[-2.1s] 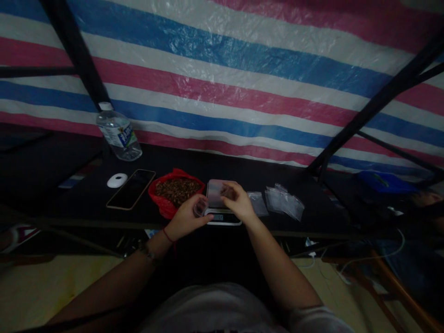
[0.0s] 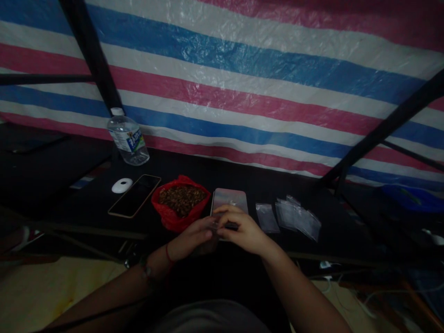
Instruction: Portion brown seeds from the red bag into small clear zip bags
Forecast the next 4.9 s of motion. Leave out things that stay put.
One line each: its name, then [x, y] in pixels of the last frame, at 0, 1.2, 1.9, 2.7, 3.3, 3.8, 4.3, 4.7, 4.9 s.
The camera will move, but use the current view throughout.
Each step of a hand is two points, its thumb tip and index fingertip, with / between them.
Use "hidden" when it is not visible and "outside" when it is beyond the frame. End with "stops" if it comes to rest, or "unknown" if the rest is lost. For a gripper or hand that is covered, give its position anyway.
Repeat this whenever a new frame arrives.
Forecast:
small clear plastic cup: [231, 201] [231, 201] [231, 201] [231, 201] [231, 201] [231, 201] [231, 201] [231, 201] [234, 188]
small clear zip bag: [214, 229] [216, 227] [215, 235] [215, 242] [244, 212] [269, 187] stops
red plastic bag of brown seeds: [181, 201] [181, 201] [181, 201] [181, 201] [181, 201] [189, 196] [199, 185] stops
white digital scale: [230, 211] [230, 211] [230, 211] [230, 211] [230, 211] [230, 211] [229, 215] [234, 202] [233, 203]
left hand: [213, 235]/[226, 224] [209, 222]/[208, 221] [209, 229]/[209, 229] [212, 236]/[213, 239] [187, 215]/[182, 211] [187, 218]/[181, 194] [194, 198]/[189, 178] [209, 185]/[202, 174] [212, 178]/[205, 173]
right hand: [218, 232]/[219, 233] [220, 221]/[221, 221] [221, 228]/[220, 231] [217, 235]/[214, 239] [255, 197]/[254, 199] [274, 175]/[274, 175] [232, 226]/[239, 192] [234, 202]/[238, 179] [233, 189]/[231, 180]

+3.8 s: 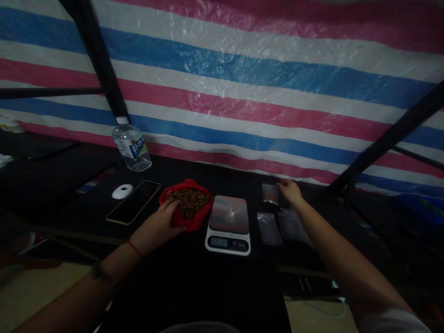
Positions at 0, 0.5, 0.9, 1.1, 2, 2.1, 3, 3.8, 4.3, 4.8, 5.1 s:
small clear plastic cup: [231, 213] [231, 213] [231, 213] [234, 195] [217, 180] [215, 180] [209, 181] [210, 178] [210, 176] [210, 170] [208, 168]
red plastic bag of brown seeds: [187, 203] [198, 190] [200, 189] [200, 181] stops
white digital scale: [229, 225] [228, 225] [233, 210] stops
left hand: [184, 227]/[179, 201] [192, 206]/[188, 185] [208, 193]/[202, 181] [212, 185]/[206, 180] [209, 177]/[205, 180] [208, 174]/[205, 178] [195, 159]/[199, 166] [201, 165]/[203, 168] [198, 165]/[205, 168] [196, 164]/[199, 164] [202, 167]/[204, 168]
right hand: [276, 182]/[276, 182] [231, 236]/[239, 200] [234, 210]/[238, 186] [232, 196]/[231, 188] [215, 185]/[213, 177] [214, 186]/[212, 178] [205, 190]/[204, 181] [204, 188]/[204, 180] [205, 188]/[205, 179] [207, 184]/[207, 175] [209, 184]/[208, 175]

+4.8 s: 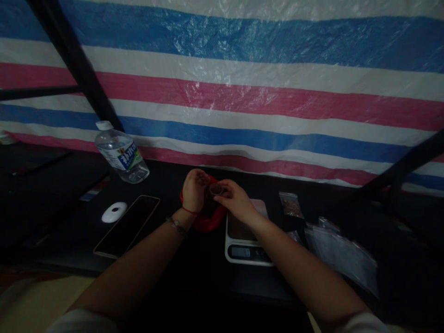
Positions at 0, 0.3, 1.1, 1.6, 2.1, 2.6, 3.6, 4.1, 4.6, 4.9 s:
small clear plastic cup: [219, 191] [218, 193] [251, 208] [246, 197] stops
small clear zip bag: hidden hidden hidden hidden hidden [290, 243] [306, 232] [239, 209] stops
white digital scale: [248, 233] [248, 233] [248, 233] [248, 228] [246, 214] stops
left hand: [200, 174]/[203, 174] [208, 177]/[210, 178] [213, 199]/[216, 199] [200, 193]/[205, 192] [202, 192]/[205, 191] [209, 192]/[211, 190] [209, 182]/[208, 185] [231, 213]/[236, 200] [229, 202]/[236, 194] [234, 201]/[240, 195]
right hand: [215, 199]/[215, 187] [217, 201]/[215, 189] [252, 217]/[249, 197] [248, 239]/[252, 197] [255, 224]/[260, 195] [291, 257]/[283, 241] [307, 215]/[300, 215] [245, 204]/[242, 203] [248, 211]/[247, 204] [244, 211]/[243, 205]

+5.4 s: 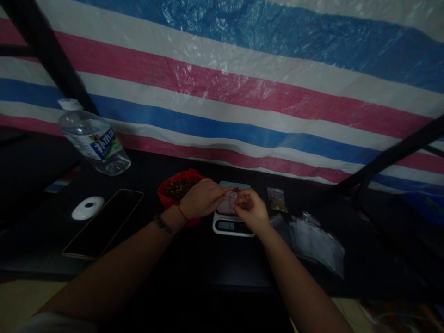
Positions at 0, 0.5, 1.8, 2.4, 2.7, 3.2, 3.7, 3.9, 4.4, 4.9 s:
small clear plastic cup: [236, 192] [236, 192] [236, 192] [237, 194] [241, 194] [244, 194] [212, 187] [199, 189] [215, 179] [244, 191]
small clear zip bag: [228, 202] [224, 203] [218, 199] [192, 184] [193, 179] [204, 186] [182, 169] [178, 166] [184, 168] [195, 176]
left hand: [226, 198]/[234, 190] [218, 193]/[223, 186] [223, 210]/[223, 189] [198, 195]/[196, 183] [202, 188]/[198, 176] [213, 195]/[210, 181] [192, 173]/[185, 167] [188, 167]/[179, 166] [193, 170]/[185, 164] [206, 183]/[200, 171]
right hand: [234, 205]/[237, 198] [240, 204]/[232, 201] [248, 196]/[245, 192] [236, 192]/[238, 180] [238, 195]/[237, 187] [238, 196]/[239, 186] [210, 194]/[204, 180] [198, 193]/[193, 184] [210, 189]/[209, 176] [240, 194]/[242, 181]

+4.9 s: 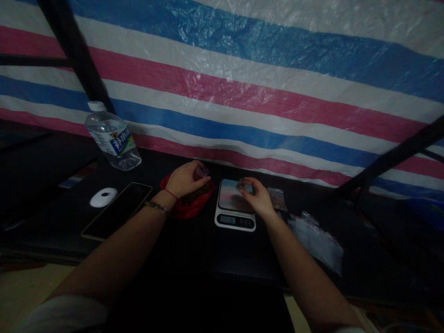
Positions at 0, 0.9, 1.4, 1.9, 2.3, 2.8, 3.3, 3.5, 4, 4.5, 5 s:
small clear plastic cup: [245, 188] [241, 193] hidden hidden hidden [243, 193] [244, 195] [239, 194] [247, 189] [230, 193] [262, 186]
small clear zip bag: [201, 172] [227, 203] [227, 195] [227, 197] [227, 198] [222, 193] [227, 196] [227, 198] [200, 178] [188, 170] [224, 190]
left hand: [210, 178]/[205, 168] [237, 216]/[234, 195] [219, 188]/[221, 183] [227, 205]/[233, 181] [232, 213]/[235, 190] [229, 204]/[229, 183] [234, 207]/[232, 190] [236, 210]/[234, 192] [195, 160]/[213, 165] [185, 156]/[196, 155] [222, 201]/[240, 183]
right hand: [241, 190]/[243, 179] [233, 205]/[226, 202] [238, 199]/[233, 197] [231, 205]/[231, 191] [238, 198]/[237, 197] [238, 197]/[240, 187] [236, 201]/[241, 187] [238, 200]/[239, 187] [242, 196]/[245, 182] [228, 201]/[225, 186] [257, 190]/[261, 179]

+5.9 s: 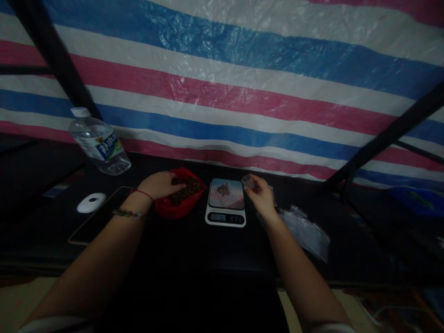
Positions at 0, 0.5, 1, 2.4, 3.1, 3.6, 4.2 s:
left hand: [186, 186]/[180, 184] [197, 190]/[190, 184] [198, 188]/[193, 182] [195, 183]/[196, 184] [199, 191]/[194, 184] [195, 185]/[191, 186] [194, 179]/[188, 183]

